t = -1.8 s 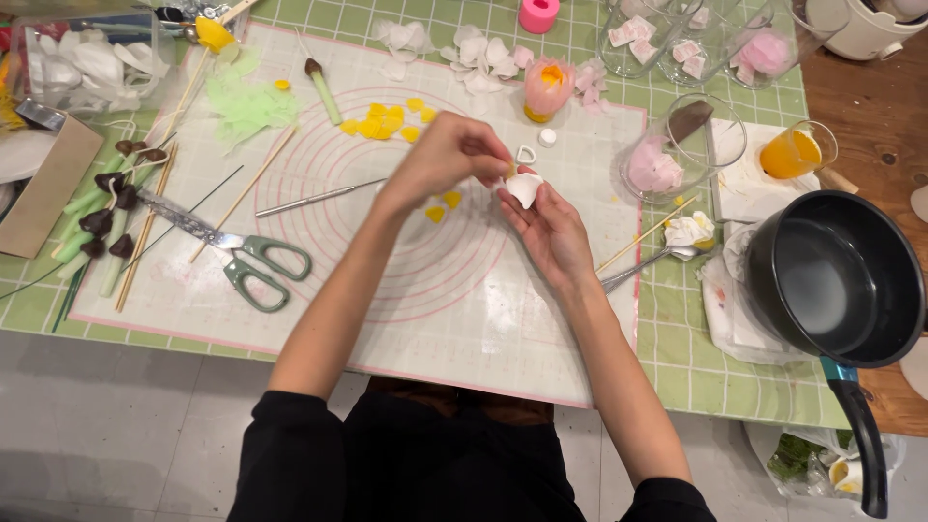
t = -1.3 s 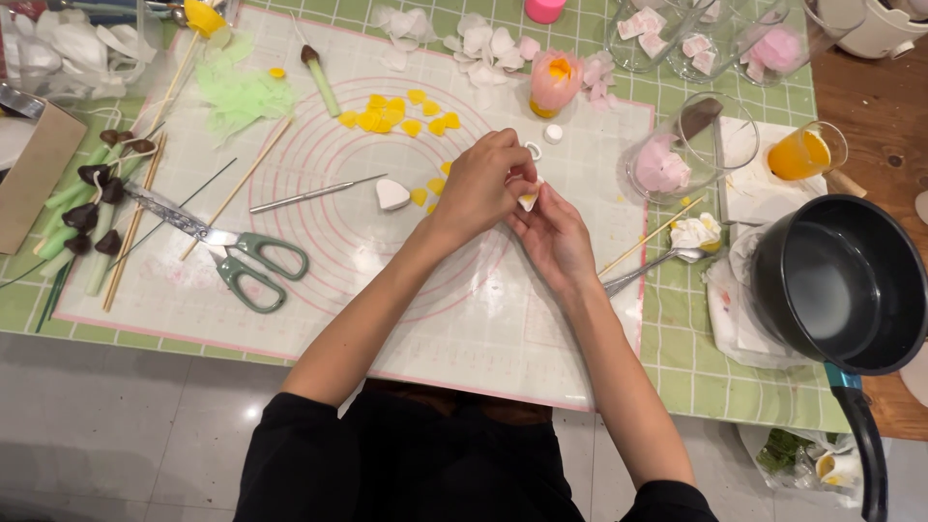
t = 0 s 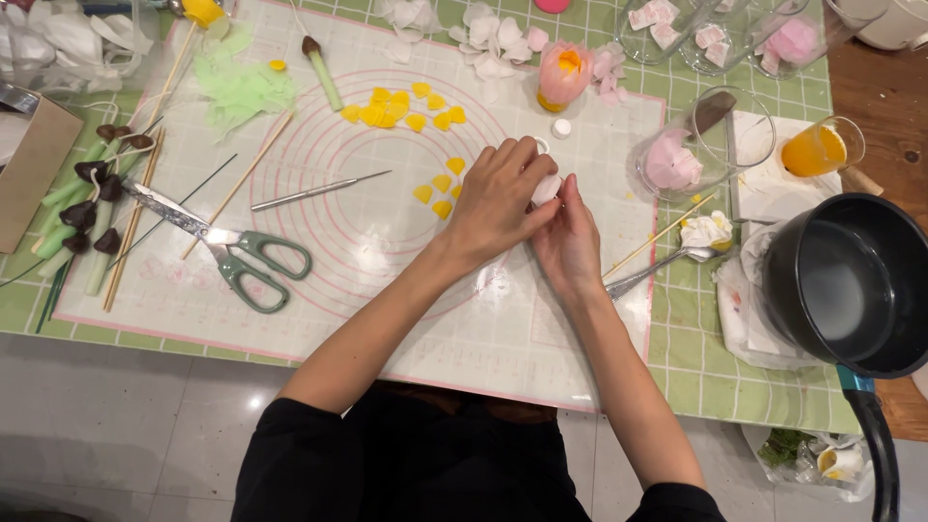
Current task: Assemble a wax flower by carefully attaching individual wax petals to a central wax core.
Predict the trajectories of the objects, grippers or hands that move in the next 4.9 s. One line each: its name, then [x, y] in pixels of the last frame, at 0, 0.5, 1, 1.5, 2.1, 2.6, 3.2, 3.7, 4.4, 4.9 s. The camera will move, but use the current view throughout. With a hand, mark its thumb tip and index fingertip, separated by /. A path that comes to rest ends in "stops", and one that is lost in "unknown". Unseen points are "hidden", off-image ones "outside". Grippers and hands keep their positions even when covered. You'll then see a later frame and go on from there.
white silicone petal mold half (cavity): [552, 196] [563, 191] [561, 208] [567, 198] [560, 198] [553, 199] [556, 203] [556, 192] [596, 172] [570, 184]
white silicone petal mold half (press): [544, 188] [561, 177] [558, 199] [567, 190] [559, 189] [553, 190] [555, 195] [539, 177] [532, 212] [533, 219]
yellow wax petal: hidden hidden hidden hidden hidden hidden hidden hidden [594, 173] [561, 185]
left hand: [552, 206]/[548, 175] [561, 201]/[562, 147] [550, 188]/[560, 193] [569, 200]/[569, 169] [565, 196]/[564, 182] [556, 195]/[555, 179] [554, 198]/[555, 186] [557, 179]/[549, 152] [542, 217]/[535, 197] [560, 199]/[550, 187]
right hand: [577, 179]/[544, 177] [582, 182]/[556, 164] [555, 202]/[554, 187] [578, 195]/[567, 177] [560, 203]/[560, 173] [560, 199]/[549, 177] [561, 200]/[555, 180] [564, 192]/[551, 166] [627, 179]/[597, 157] [579, 191]/[577, 185]

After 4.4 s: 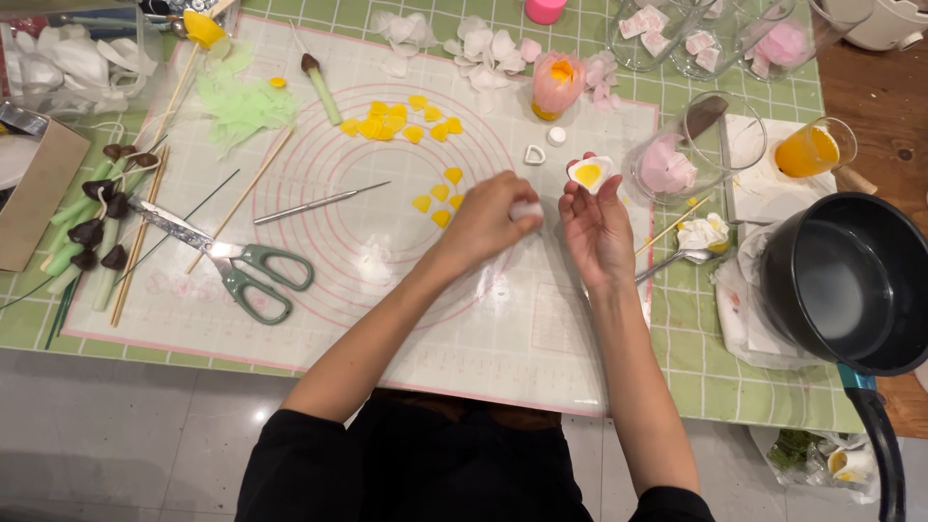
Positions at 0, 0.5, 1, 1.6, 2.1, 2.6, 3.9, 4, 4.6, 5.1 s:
white silicone petal mold half (cavity): [589, 173] [564, 185] [552, 187] [551, 182] [552, 179] [553, 179] [571, 176] stops
metal needle tool: [322, 202] [322, 202] [322, 202] [330, 199] [382, 178] [388, 188] [321, 191] stops
yellow wax petal: [587, 174] [555, 186] [511, 154] hidden hidden hidden hidden hidden hidden hidden
left hand: [538, 218]/[530, 199] [553, 199]/[544, 188] [505, 154]/[505, 155] [351, 198]/[342, 192] [409, 174]/[407, 171] [412, 180]/[408, 178] [429, 181]/[430, 160] [427, 178]/[428, 161] stops
right hand: [620, 179]/[589, 159] [573, 191]/[571, 186] [569, 184]/[554, 179] [568, 180]/[551, 171] [572, 178]/[554, 169] [572, 177]/[554, 169] [596, 172]/[566, 160] stops

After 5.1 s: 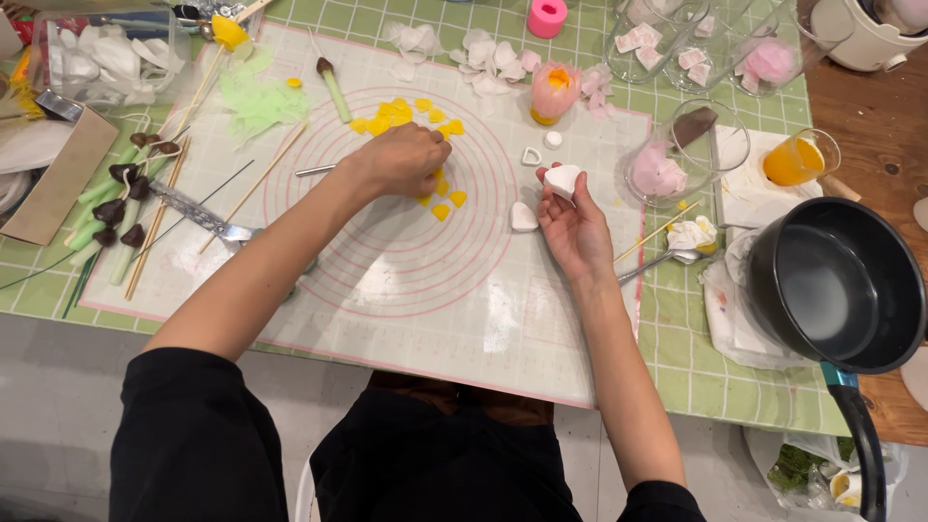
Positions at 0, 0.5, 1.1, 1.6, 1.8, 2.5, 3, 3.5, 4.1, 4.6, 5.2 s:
white silicone petal mold half (cavity): [563, 180] [561, 179] [561, 182] [560, 182] [558, 183] [556, 183] [557, 183] [539, 189] [542, 185] [587, 173] [558, 188]
white silicone petal mold half (press): [523, 218] [523, 218] [523, 218] [523, 218] [523, 218] [523, 218] [523, 218] [523, 218] [523, 218] [526, 213] [547, 177]
yellow wax petal: hidden hidden hidden hidden hidden hidden [442, 169] [540, 183] [540, 186] [589, 174] hidden
left hand: [426, 178]/[426, 165] [427, 186]/[430, 165] [429, 191]/[427, 169] [425, 195]/[428, 174] [421, 196]/[431, 176] [424, 188]/[434, 179] [432, 180]/[439, 172] [534, 181]/[539, 170] [536, 175]/[535, 167] [523, 230]/[541, 192] [549, 206]/[554, 159]
right hand: [586, 175]/[558, 166] [584, 175]/[556, 167] [583, 177]/[556, 169] [582, 176]/[554, 169] [582, 176]/[555, 169] [579, 177]/[551, 172] [578, 179]/[552, 167] [555, 186]/[539, 169] [556, 182]/[534, 167] [609, 177]/[586, 164] [582, 175]/[545, 175]

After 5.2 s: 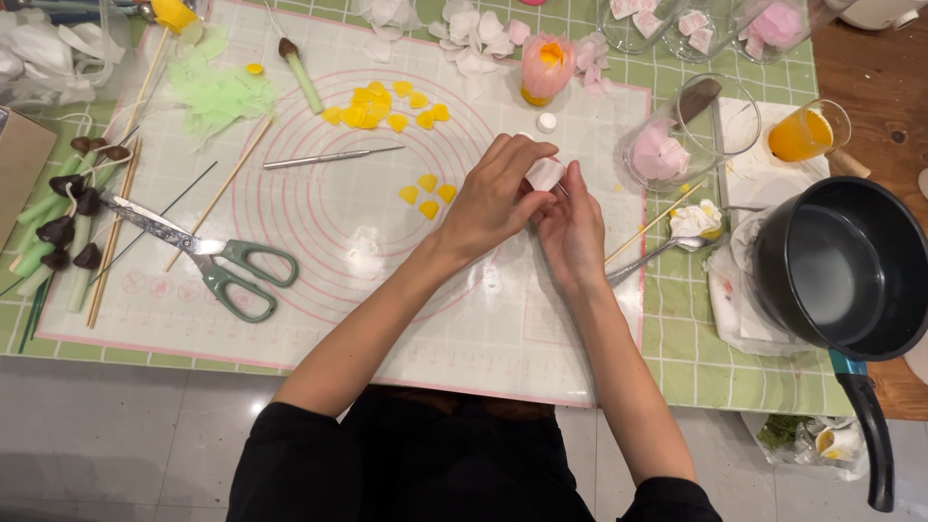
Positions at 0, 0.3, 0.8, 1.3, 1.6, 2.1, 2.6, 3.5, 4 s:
white silicone petal mold half (cavity): [552, 180] [555, 181] [548, 200] [548, 192] [554, 193] [549, 190] [542, 188] [542, 198] [545, 197]
white silicone petal mold half (press): [544, 173] [552, 171] [546, 192] [546, 183] [553, 184] [546, 183] [542, 179] [540, 189] [544, 190]
left hand: [545, 201]/[551, 152] [560, 215]/[559, 144] [548, 191]/[551, 182] [542, 182]/[550, 177] [557, 191]/[557, 173] [548, 180]/[549, 178] [554, 190]/[544, 171] [547, 193]/[538, 188] [551, 192]/[542, 189]
right hand: [579, 166]/[539, 166] [568, 172]/[550, 152] [553, 196]/[545, 178] stops

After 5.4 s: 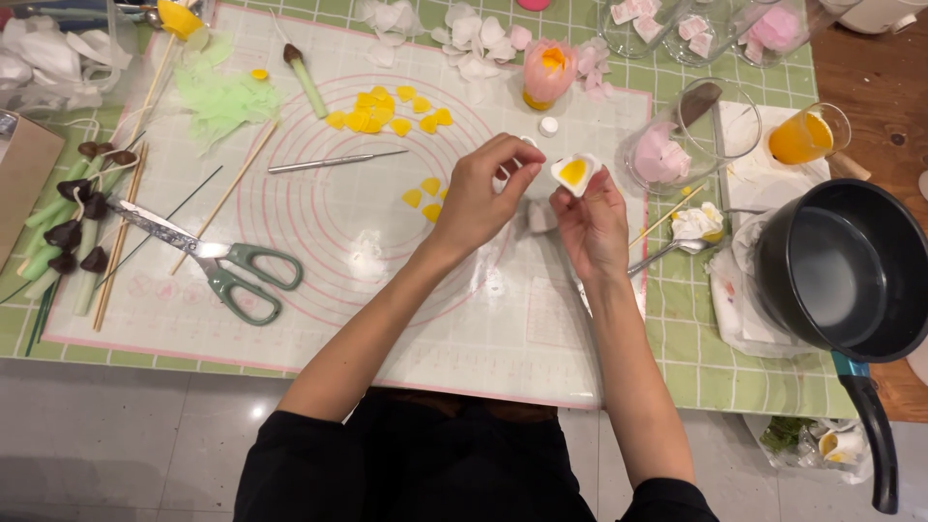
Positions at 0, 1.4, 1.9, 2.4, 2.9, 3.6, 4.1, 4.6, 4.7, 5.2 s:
white silicone petal mold half (cavity): [574, 173] [563, 169] [562, 168] [564, 165] [564, 166] [540, 169] [551, 164] [565, 161] [572, 161] [587, 166]
white silicone petal mold half (press): [539, 216] [539, 216] [539, 216] [539, 216] [539, 216] [539, 216] [539, 216] [539, 216] [538, 205] [537, 178]
metal needle tool: [338, 161] [337, 170] [338, 224] [343, 221] [324, 229] [338, 226] stops
yellow wax petal: [412, 197] [412, 197] [412, 197] [412, 197] [400, 194] [484, 175] [550, 161] [564, 158] [573, 157] [584, 167]
left hand: [537, 171]/[538, 162] [336, 171]/[332, 166] [343, 226]/[348, 218] [343, 225]/[345, 217] [399, 208]/[396, 188] [476, 159]/[471, 151] [538, 176]/[542, 164] [529, 181]/[536, 155] [546, 216]/[553, 157] [542, 201]/[537, 121]
right hand: [595, 173]/[582, 166] [590, 160]/[574, 166] [587, 158]/[565, 166] [590, 157]/[567, 164] [590, 159]/[566, 165] [566, 169]/[538, 158] [572, 166]/[546, 155] [592, 160]/[566, 145] [597, 159]/[576, 142] [593, 163]/[586, 146]

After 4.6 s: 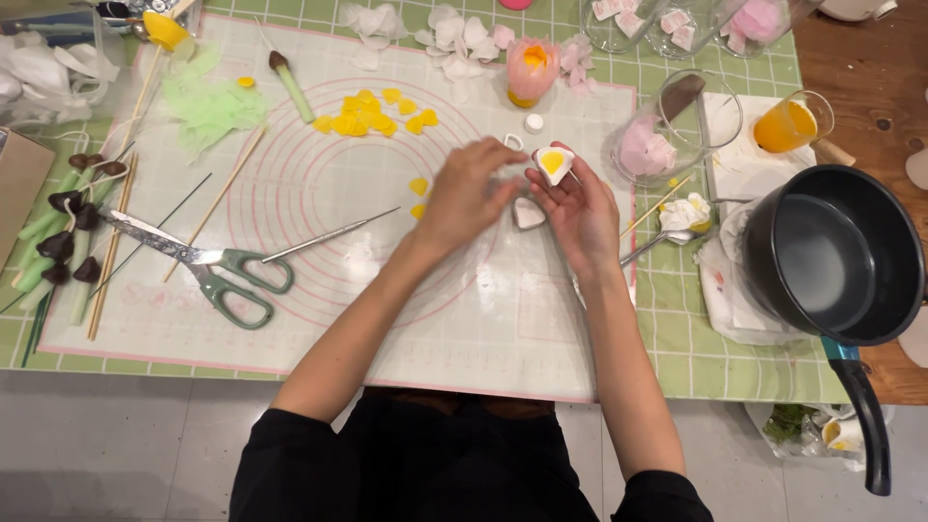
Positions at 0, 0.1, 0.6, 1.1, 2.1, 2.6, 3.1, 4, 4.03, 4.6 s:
white silicone petal mold half (cavity): [554, 164] [561, 163] [577, 168] [547, 175] [537, 185] [520, 190] [530, 186] [521, 195] [521, 195] [526, 183]
white silicone petal mold half (press): [528, 213] [528, 209] [525, 183] [533, 169] [537, 175] [519, 181] [530, 176] [521, 187] [521, 187] [526, 174]
yellow wax petal: [552, 161] [561, 160] [572, 169] hidden hidden hidden hidden hidden hidden hidden
left hand: [519, 185]/[525, 159] [537, 219]/[541, 161] [532, 205]/[524, 125] [541, 199]/[519, 121] [527, 182]/[541, 164] [509, 173]/[524, 176] [524, 188]/[533, 171] [522, 191]/[518, 188] [523, 190]/[518, 189] [525, 179]/[527, 171]
right hand: [581, 162]/[555, 147] [586, 160]/[565, 144] [582, 165]/[575, 147] [571, 164]/[533, 159] [535, 186]/[539, 162] [515, 195]/[521, 167] [539, 188]/[529, 163] [519, 196]/[521, 173] [519, 196]/[521, 173] [540, 182]/[529, 159]

